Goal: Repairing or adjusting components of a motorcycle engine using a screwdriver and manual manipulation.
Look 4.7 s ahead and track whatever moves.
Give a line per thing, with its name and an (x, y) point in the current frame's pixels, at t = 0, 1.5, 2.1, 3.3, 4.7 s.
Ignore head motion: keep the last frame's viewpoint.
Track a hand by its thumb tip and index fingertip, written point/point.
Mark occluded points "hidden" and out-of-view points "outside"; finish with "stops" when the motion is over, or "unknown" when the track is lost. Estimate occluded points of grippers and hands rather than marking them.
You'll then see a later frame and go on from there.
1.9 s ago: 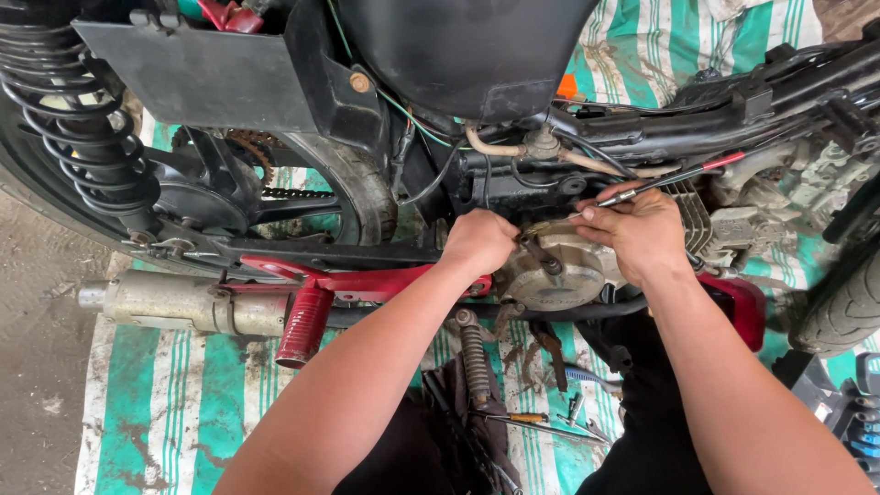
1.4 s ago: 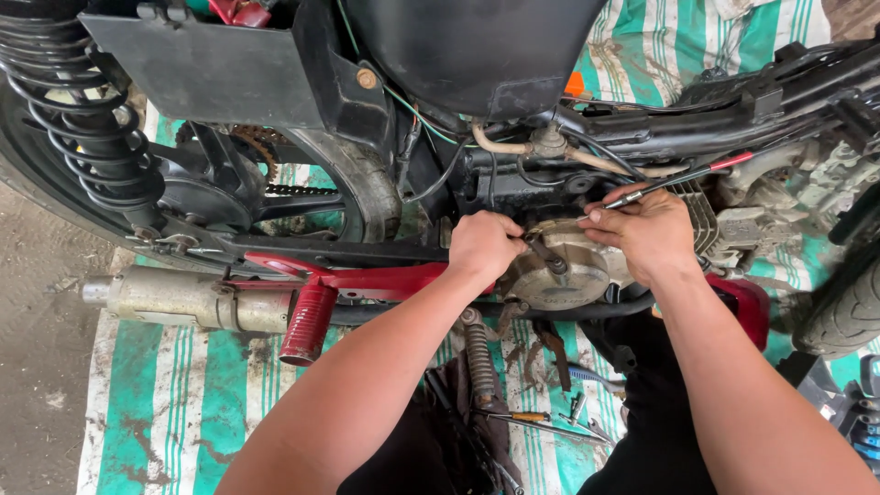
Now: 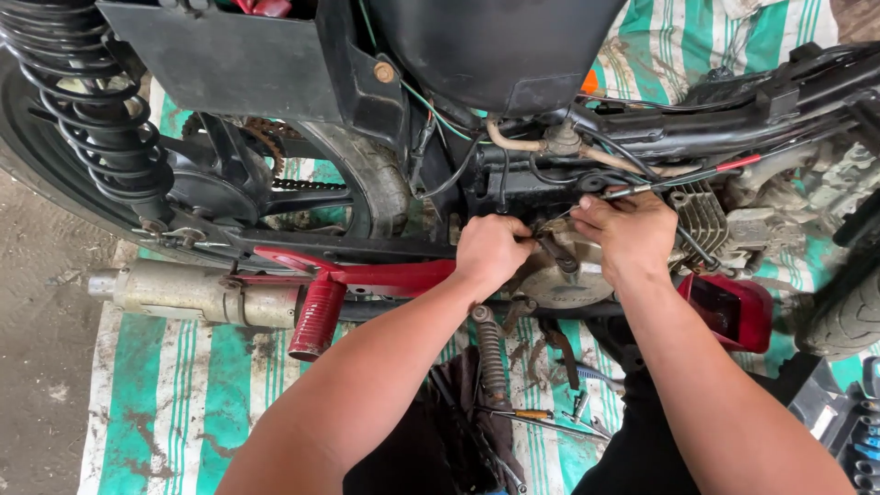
right hand: (581, 198)/(603, 194) (570, 218)/(576, 221) (576, 214)/(582, 217) (572, 209)/(572, 214) (563, 211)/(577, 211)

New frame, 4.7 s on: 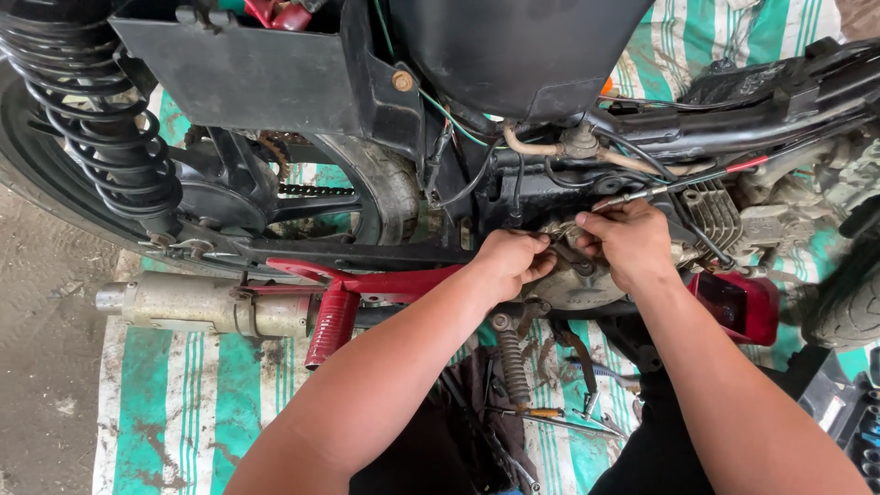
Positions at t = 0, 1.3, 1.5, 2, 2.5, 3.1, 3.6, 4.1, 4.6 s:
left hand: (547, 235)/(548, 239) (557, 233)/(554, 235) (559, 234)/(556, 233) (554, 236)/(548, 224) (551, 218)/(555, 214) (581, 216)/(579, 222) (570, 225)/(562, 231) (570, 248)/(575, 230) (566, 227)/(555, 235)
right hand: (579, 212)/(593, 212) (569, 267)/(580, 234) (563, 271)/(575, 245) (560, 264)/(567, 245) (557, 257)/(568, 248) (558, 258)/(569, 250) (550, 255)/(566, 244) (553, 260)/(569, 244) (560, 258)/(574, 245)

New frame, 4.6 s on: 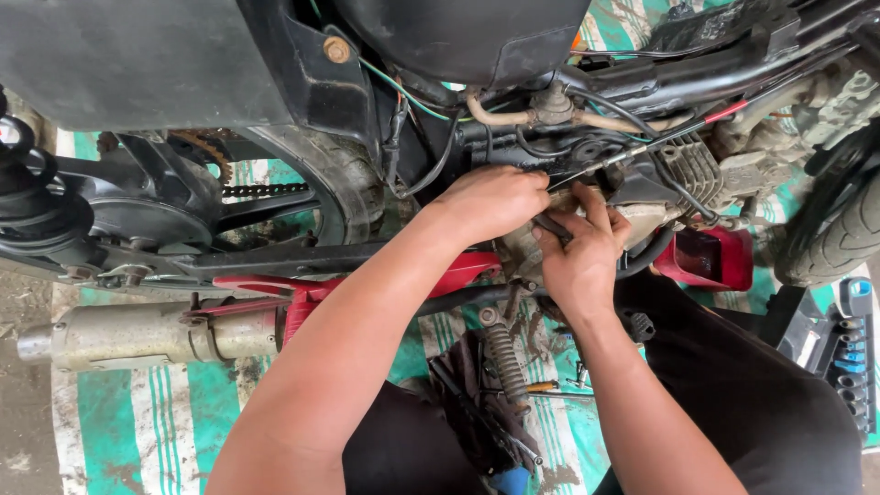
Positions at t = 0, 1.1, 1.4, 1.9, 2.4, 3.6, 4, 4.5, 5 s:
black clutch cable with red sleeve: (665, 136) (664, 156) (682, 153) (669, 165) (677, 167) (676, 162) (677, 164) (677, 166) (676, 159)
dark metal clutch lever arm: (553, 227) (554, 245) (553, 238) stops
left hand: (539, 200)/(528, 209) (514, 224)/(539, 209) (516, 209)/(532, 194) (497, 228)/(506, 218) (526, 225)/(528, 206) (529, 220)/(531, 216) stops
right hand: (535, 232)/(549, 217) (577, 219)/(564, 192) (570, 202)/(576, 209) (578, 194)/(570, 206) (584, 206)/(579, 215) (579, 201)/(572, 202) (579, 202)/(573, 203) (578, 201)/(573, 202) (565, 193)/(561, 192)

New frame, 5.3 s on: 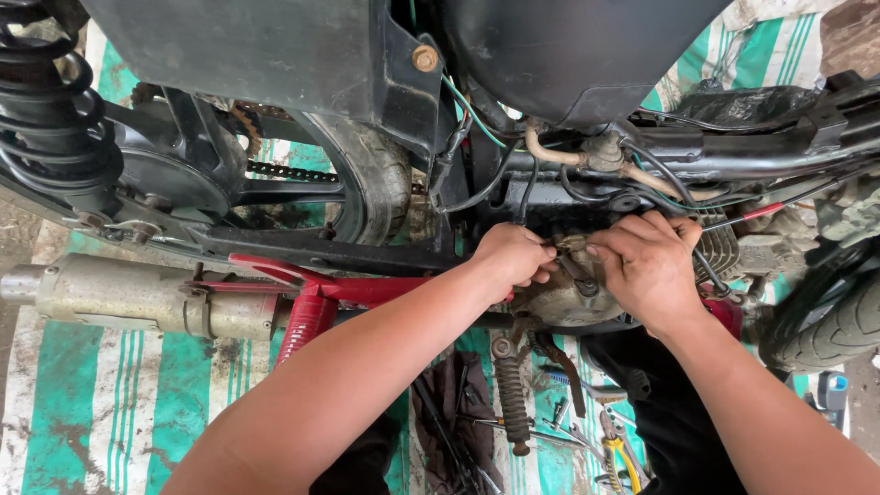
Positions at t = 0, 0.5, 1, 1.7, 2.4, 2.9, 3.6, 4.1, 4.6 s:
black clutch cable with red sleeve: (707, 228) (709, 238) (710, 231) (703, 214) (699, 210) (697, 208) (696, 218) stops
left hand: (553, 253)/(548, 248) (552, 254)/(549, 250) (553, 255)/(553, 249) (553, 255)/(558, 241) (549, 254)/(560, 234) (543, 257)/(549, 244) (537, 258)/(538, 254) (548, 256)/(548, 256) (546, 260)/(559, 250)
right hand: (597, 242)/(592, 243) (602, 254)/(600, 254) (600, 243)/(597, 245) (576, 228)/(582, 229) (575, 227)/(581, 227) (579, 239)/(585, 233) (586, 248)/(578, 248) (584, 250)/(581, 245) (576, 247)/(581, 243)

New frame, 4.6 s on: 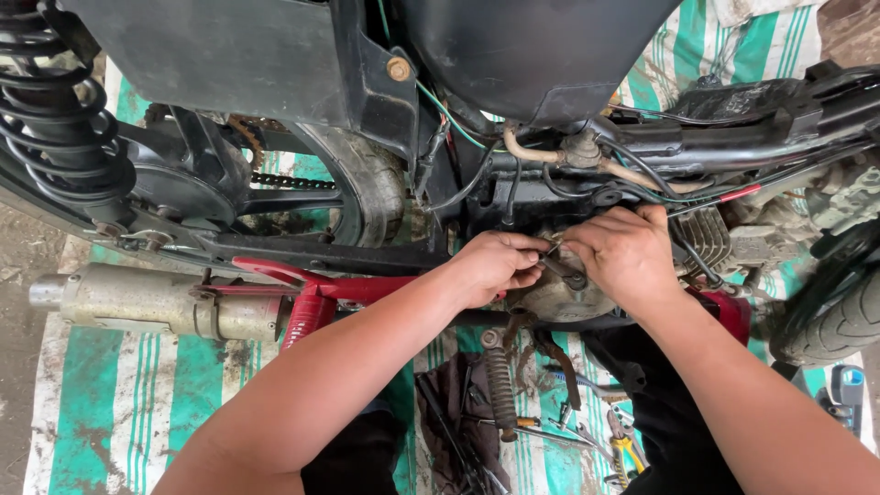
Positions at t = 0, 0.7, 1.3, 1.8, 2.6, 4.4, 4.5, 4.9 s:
dark metal clutch lever arm: (565, 271) (562, 267) (570, 292) hidden hidden (534, 223) (518, 248) (555, 273)
left hand: (538, 257)/(551, 247) (542, 255)/(554, 244) (556, 264)/(543, 270) (264, 456)/(494, 271) (514, 250)/(519, 261) unknown
right hand: (564, 242)/(569, 239) (569, 253)/(572, 247) (570, 274)/(567, 264) (589, 249)/(588, 248) (522, 221)/(513, 203) (505, 230)/(514, 224) (516, 213)/(519, 217) (556, 247)/(552, 234)

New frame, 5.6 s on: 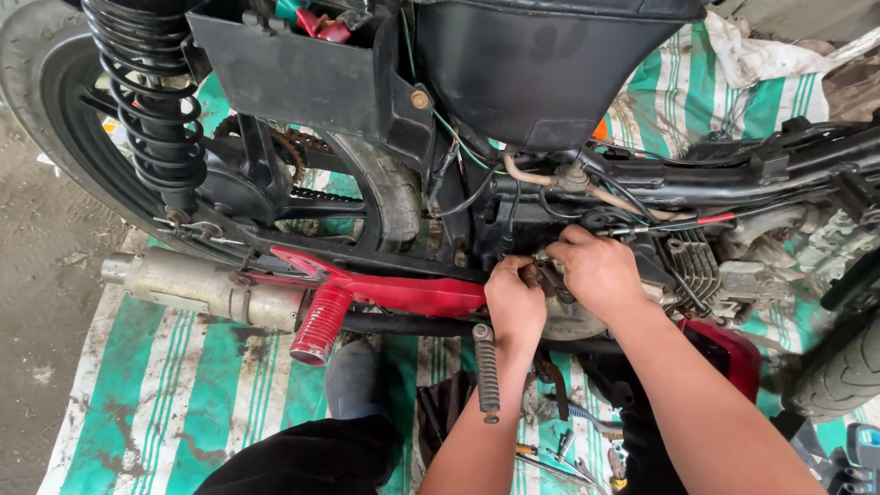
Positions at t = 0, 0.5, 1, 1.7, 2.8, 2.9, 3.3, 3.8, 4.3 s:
left hand: (525, 266)/(531, 262) (535, 275)/(534, 271) (527, 277)/(524, 267) (539, 278)/(537, 270) (544, 268)/(541, 270) (542, 270)/(540, 271) (541, 268)/(542, 270) (535, 276)/(537, 270) (534, 276)/(539, 274)
right hand: (565, 253)/(563, 265) (566, 254)/(566, 267) (560, 251)/(562, 259) (562, 250)/(558, 256) (564, 251)/(559, 253) stops

